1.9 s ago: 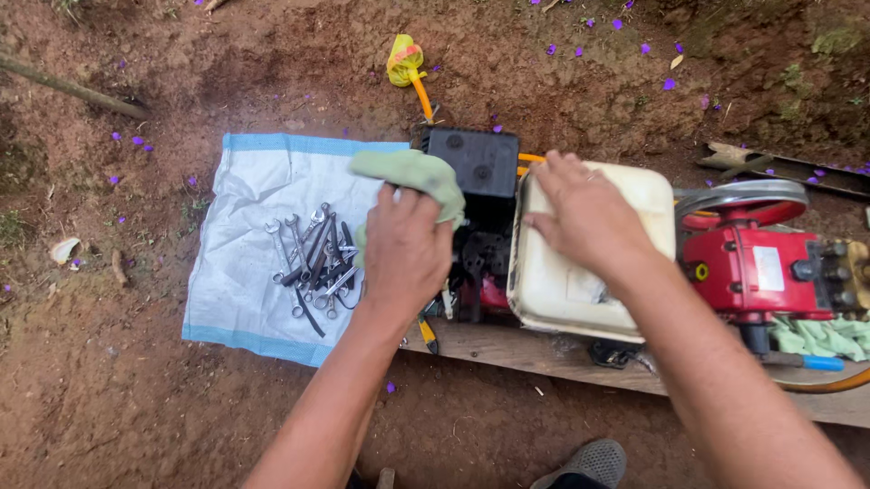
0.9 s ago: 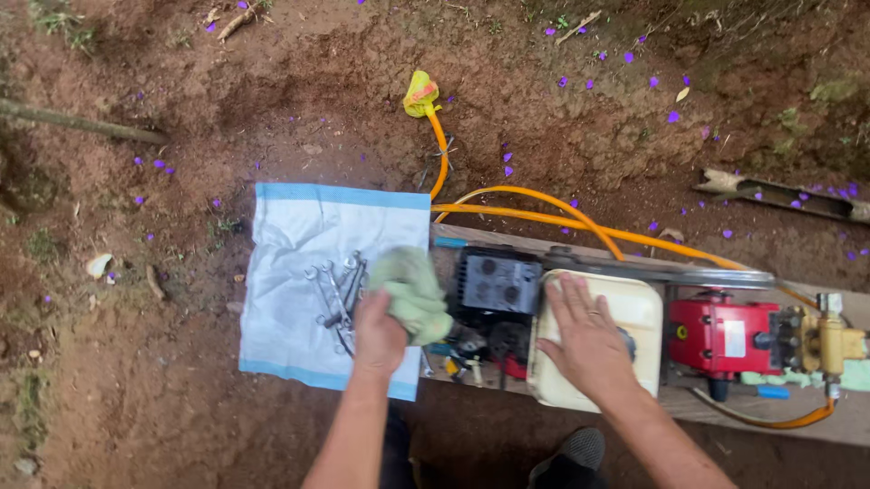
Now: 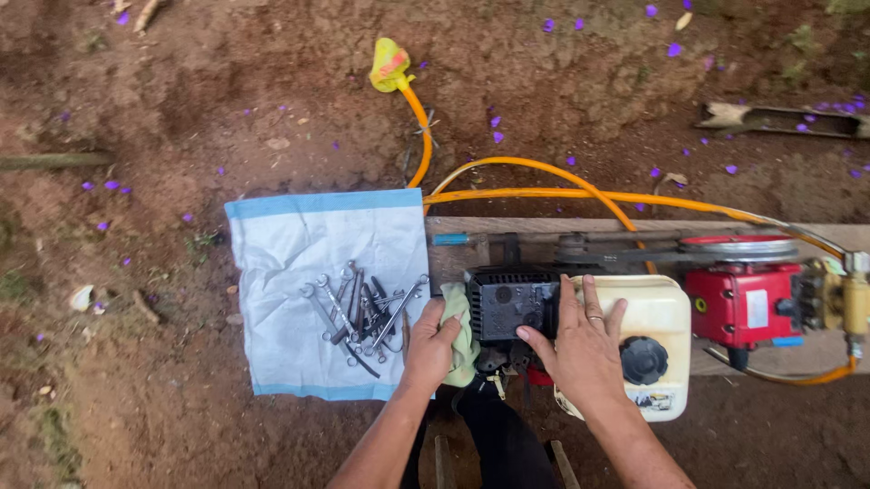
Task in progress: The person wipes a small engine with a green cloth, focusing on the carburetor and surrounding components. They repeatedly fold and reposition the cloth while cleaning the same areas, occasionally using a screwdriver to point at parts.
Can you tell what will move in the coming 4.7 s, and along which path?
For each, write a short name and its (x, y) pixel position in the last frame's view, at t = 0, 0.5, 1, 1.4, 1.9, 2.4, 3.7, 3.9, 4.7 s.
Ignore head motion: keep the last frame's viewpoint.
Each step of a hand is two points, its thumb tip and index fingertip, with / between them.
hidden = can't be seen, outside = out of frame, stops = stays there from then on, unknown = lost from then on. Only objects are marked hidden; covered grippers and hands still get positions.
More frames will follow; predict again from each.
light green cleaning cloth: (458, 333) (408, 307) (416, 305) (461, 279) (448, 283) (463, 294) (449, 326) (435, 324) (448, 328)
left hand: (460, 318)/(461, 303) (398, 297)/(407, 282) (417, 318)/(425, 306) (467, 304)/(476, 294) (451, 287)/(458, 280) (475, 297)/(475, 284) (445, 347)/(451, 331) (441, 333)/(446, 314) (469, 356)/(484, 332)
right hand: (521, 330)/(576, 275) (536, 335)/(582, 276) (563, 361)/(607, 301) (554, 357)/(592, 299) (546, 342)/(583, 285) (542, 344)/(578, 288) (534, 338)/(581, 286) (532, 338)/(577, 287) (529, 327)/(573, 276)

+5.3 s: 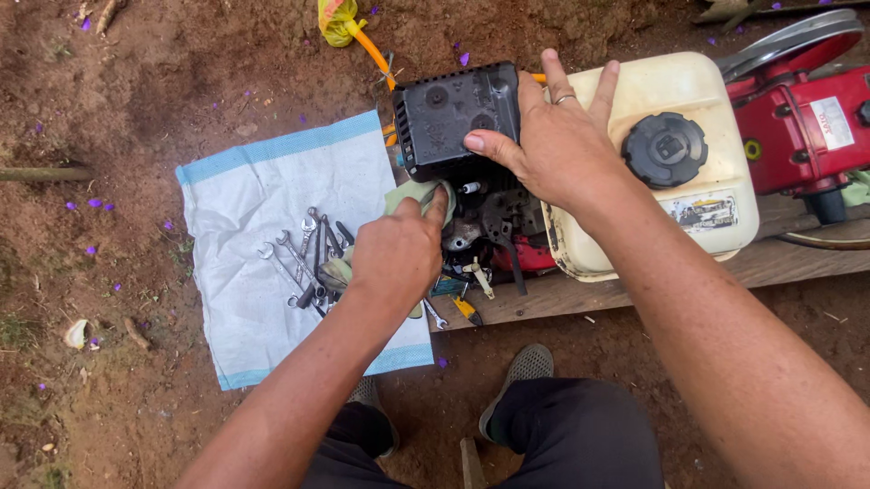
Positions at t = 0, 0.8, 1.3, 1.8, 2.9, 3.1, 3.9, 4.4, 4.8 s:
light green cleaning cloth: (406, 211) (381, 317) (421, 351) (393, 251) (412, 349) (403, 307) (352, 242) (347, 246) (350, 250)
left hand: (425, 231)/(438, 189) (354, 273)/(386, 257) (392, 313)/(418, 313) (394, 222)/(387, 210) (388, 300)/(426, 285) (378, 280)/(410, 268) (430, 226)/(437, 181) (423, 229)/(436, 181) (424, 236)/(433, 181)
right hand: (469, 144)/(531, 75) (440, 265)/(439, 247) (434, 303)/(431, 304) (460, 358)/(450, 350) (446, 315)/(446, 313) (446, 324)/(442, 307) (506, 186)/(495, 131) stops

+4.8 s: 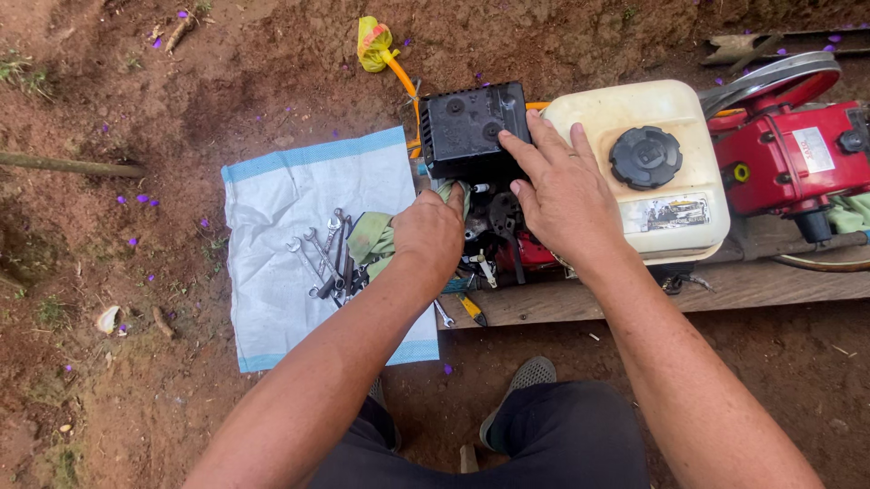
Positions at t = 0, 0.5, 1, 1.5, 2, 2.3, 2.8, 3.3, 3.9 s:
light green cleaning cloth: (377, 238) (377, 244) (373, 244) (379, 242) (420, 273) (435, 262) (382, 228) (375, 231) (409, 276)
left hand: (443, 229)/(453, 182) (442, 224)/(453, 187) (441, 226)/(454, 190) (441, 217)/(454, 186) (423, 234)/(440, 200) (430, 227)/(436, 192) (446, 206)/(449, 189) (442, 214)/(450, 189) (407, 240)/(421, 204)

